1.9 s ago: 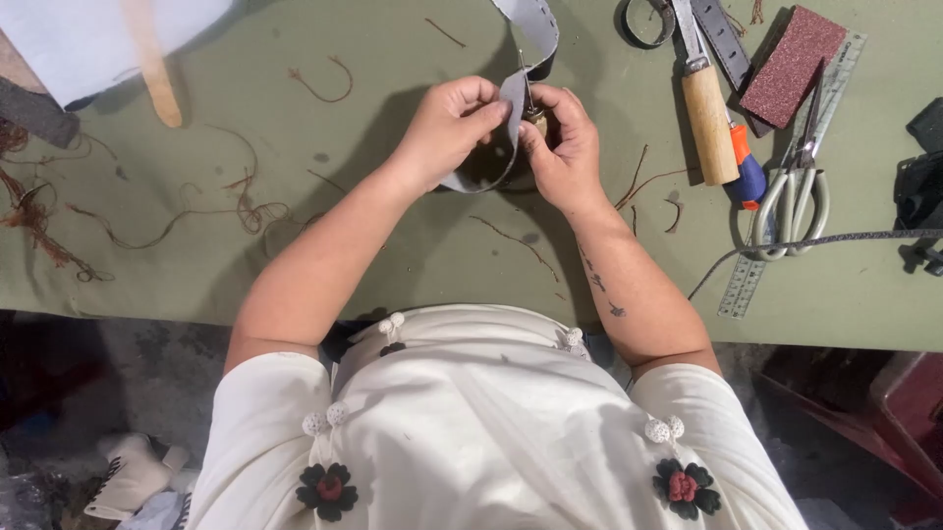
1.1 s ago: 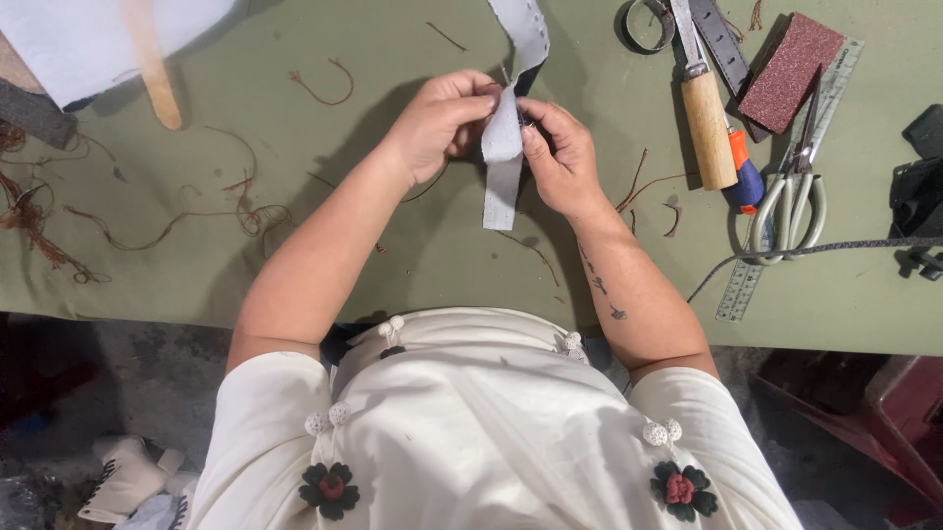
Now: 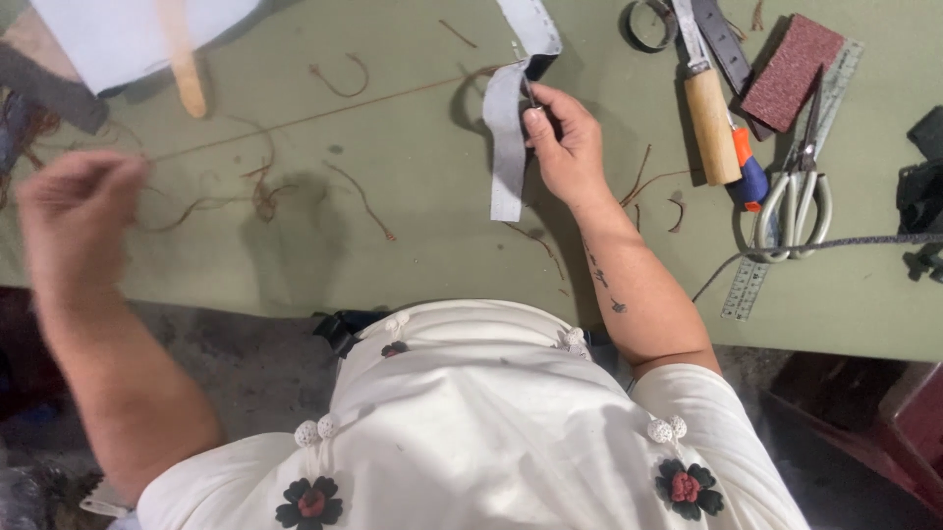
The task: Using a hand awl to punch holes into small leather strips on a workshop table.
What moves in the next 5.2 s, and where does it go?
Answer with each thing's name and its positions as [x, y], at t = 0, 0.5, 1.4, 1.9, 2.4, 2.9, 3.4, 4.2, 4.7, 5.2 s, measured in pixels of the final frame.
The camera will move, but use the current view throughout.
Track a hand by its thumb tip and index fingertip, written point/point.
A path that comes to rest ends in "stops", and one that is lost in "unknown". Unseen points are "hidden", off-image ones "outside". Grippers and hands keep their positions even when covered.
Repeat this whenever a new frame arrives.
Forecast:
black and grey leather strip: [516, 71] [526, 65] [537, 66] [531, 64] [516, 64] [519, 64] [511, 59] [508, 62] stops
long brown stitching thread: [324, 112] [338, 96] stops
left hand: [139, 166]/[138, 172] [113, 42]/[128, 50] [519, 62]/[524, 61] [512, 54]/[513, 63] [502, 52]/[503, 66] [510, 58]/[512, 64] [501, 49]/[502, 58] [495, 48]/[495, 62] [497, 54]/[495, 66] [504, 53]/[514, 51]
right hand: [530, 112]/[525, 90] [539, 107]/[542, 77] [529, 114]/[535, 79] [531, 126]/[535, 77] [527, 126]/[528, 85] [525, 127]/[524, 85] [517, 124]/[521, 79] [516, 126]/[518, 88] [523, 131]/[516, 100] [529, 130]/[529, 93]

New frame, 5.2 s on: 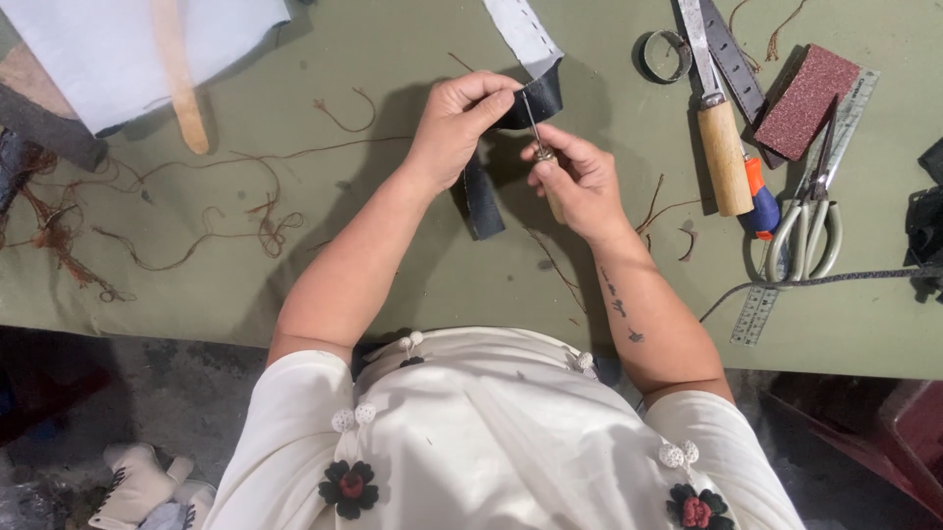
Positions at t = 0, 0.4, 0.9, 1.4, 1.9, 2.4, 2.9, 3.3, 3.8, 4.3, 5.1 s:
black and grey leather strip: [516, 109] [513, 105] [527, 117] [497, 83] [394, 29] [435, 52] [550, 106] [555, 137] [547, 115] [509, 95] [514, 108]
wooden-handled awl: [542, 153] [548, 147] [552, 147] [659, 111] [772, 93] [677, 108] [601, 145] [588, 157] [688, 122] [684, 132] [543, 157]
long brown stitching thread: [339, 144] [339, 144] [339, 144] [599, 76] [599, 43] [565, 82] [588, 107] stops
left hand: [514, 94]/[524, 91] [504, 91]/[513, 94] [522, 107]/[523, 114] [481, 75]/[485, 75] [377, 9]/[371, 13] [436, 59]/outside [550, 146]/[569, 112] [526, 134]/[547, 116] [514, 118]/[518, 118] [502, 91]/[505, 103] [503, 107]/[523, 95]
right hand: [538, 165]/[538, 129] [549, 154]/[545, 122] [549, 152]/[545, 120] [659, 109]/[666, 74] [769, 93]/[803, 60] [672, 112]/[688, 73] [555, 145]/[581, 106] [545, 160]/[568, 116] [647, 113]/[677, 74] [652, 117]/[673, 82] [535, 168]/[538, 126]

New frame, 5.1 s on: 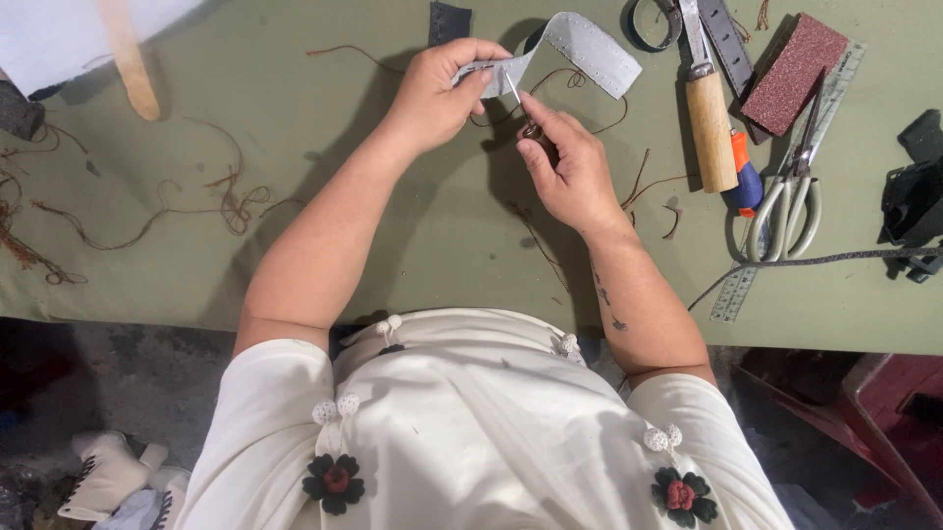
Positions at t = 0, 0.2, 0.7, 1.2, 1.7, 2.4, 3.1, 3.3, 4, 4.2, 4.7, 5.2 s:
black and grey leather strip: [498, 77] [499, 77] [505, 82] [514, 90] [513, 81] [495, 69] [498, 77] [495, 78] [507, 94] [507, 94] [513, 95] [518, 118]
left hand: [486, 75]/[508, 63] [486, 75]/[508, 65] [492, 73]/[492, 83] [498, 83]/[497, 93] [499, 80]/[501, 68] [482, 82]/[496, 69] [486, 87]/[501, 71] [498, 88]/[493, 80] [491, 82]/[490, 94] [491, 83]/[486, 95] [509, 101]/[511, 85] [512, 96]/[514, 108]
right hand: [521, 141]/[524, 97] [522, 140]/[524, 96] [516, 147]/[518, 105] [514, 149]/[516, 108] [516, 147]/[517, 104] [517, 144]/[520, 102] [518, 143]/[521, 101] [515, 145]/[517, 103] [511, 153]/[512, 112] [512, 153]/[511, 115] [521, 137]/[530, 96] [535, 140]/[547, 101]

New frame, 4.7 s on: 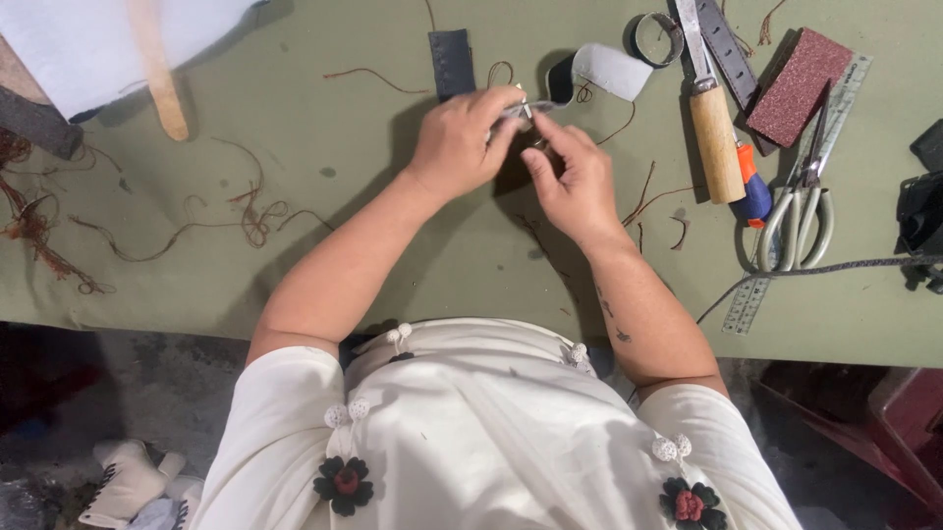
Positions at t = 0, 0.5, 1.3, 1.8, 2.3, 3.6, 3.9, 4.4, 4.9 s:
black and grey leather strip: [519, 110] [524, 132] [503, 137] [502, 135] [511, 132] [520, 118] [519, 125] [511, 113] [520, 108]
wooden-handled awl: [538, 144] [552, 141] [523, 155] [523, 157] [535, 152] [536, 147] [534, 156] stops
long brown stitching thread: [582, 94] [573, 94] [482, 84] [519, 46] [556, 7] [542, 14] stops
left hand: [515, 116]/[517, 101] [517, 111]/[520, 123] [457, 3]/[470, 23] unknown
right hand: [527, 150]/[535, 111] [540, 153]/[552, 116] [519, 166]/[519, 126] [523, 171]/[516, 132] [528, 159]/[529, 123] [535, 155]/[529, 122] [524, 162]/[520, 132] stops

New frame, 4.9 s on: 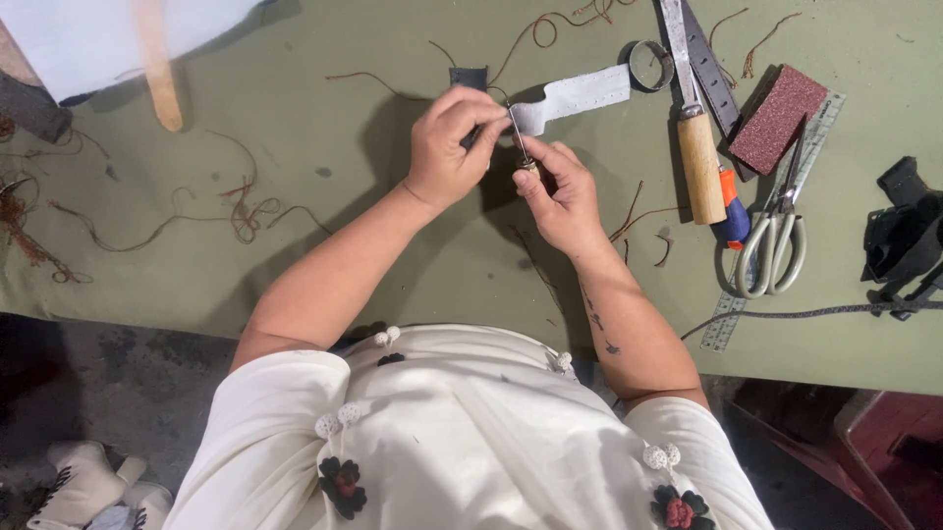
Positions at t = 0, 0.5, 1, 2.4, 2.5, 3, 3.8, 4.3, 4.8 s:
black and grey leather strip: [519, 118] [531, 134] [514, 154] [503, 160] [510, 154] [525, 141] [517, 129] stops
wooden-handled awl: [528, 165] [536, 160] [533, 164] [525, 186] [536, 182] [529, 177] [527, 173] [529, 182] [527, 171]
long brown stitching thread: [545, 29] [545, 29] [545, 29] [474, 72] [499, 54] stops
left hand: [504, 114]/[500, 116] [523, 143]/[525, 147] [515, 133]/[516, 124] [493, 118]/[502, 112] [482, 112]/[494, 82] [514, 146]/[516, 133] [502, 120]/[501, 128] stops
right hand: [517, 172]/[519, 138] [537, 167]/[530, 136] [528, 170]/[525, 148] [526, 193]/[504, 173] [534, 182]/[519, 160] [524, 176]/[518, 147] [515, 179]/[514, 137] [520, 183]/[513, 135] [523, 182]/[515, 136]

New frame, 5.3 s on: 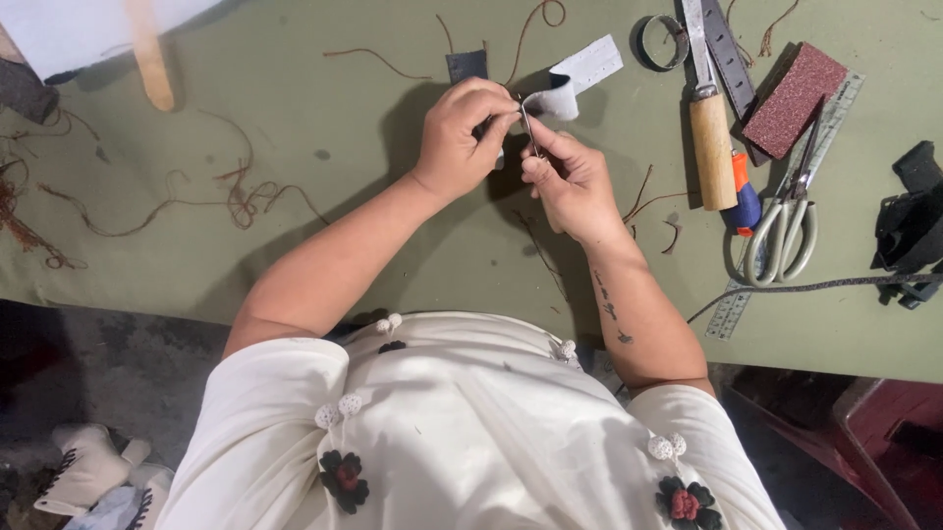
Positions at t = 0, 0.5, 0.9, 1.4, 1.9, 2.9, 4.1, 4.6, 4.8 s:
black and grey leather strip: [528, 103] [530, 122] [511, 135] [512, 147] [521, 143] [525, 138] [528, 114] [520, 125] [519, 124]
wooden-handled awl: [535, 153] [540, 157] [529, 162] [524, 170] [538, 160] stops
long brown stitching thread: [539, 12] [539, 12] [525, 25] [523, 25] [529, 25] [548, 12] stops
left hand: [512, 110]/[514, 112] [522, 122]/[512, 126] [515, 106]/[514, 99] [504, 102]/[514, 102] [517, 109]/[512, 118] [532, 145]/[513, 128] [513, 113]/[504, 119] stops
right hand: [524, 161]/[527, 120] [529, 161]/[532, 124] [522, 167]/[516, 137] [515, 175]/[509, 151] [532, 162]/[528, 145] [534, 160]/[533, 142] [542, 163]/[528, 123] stops

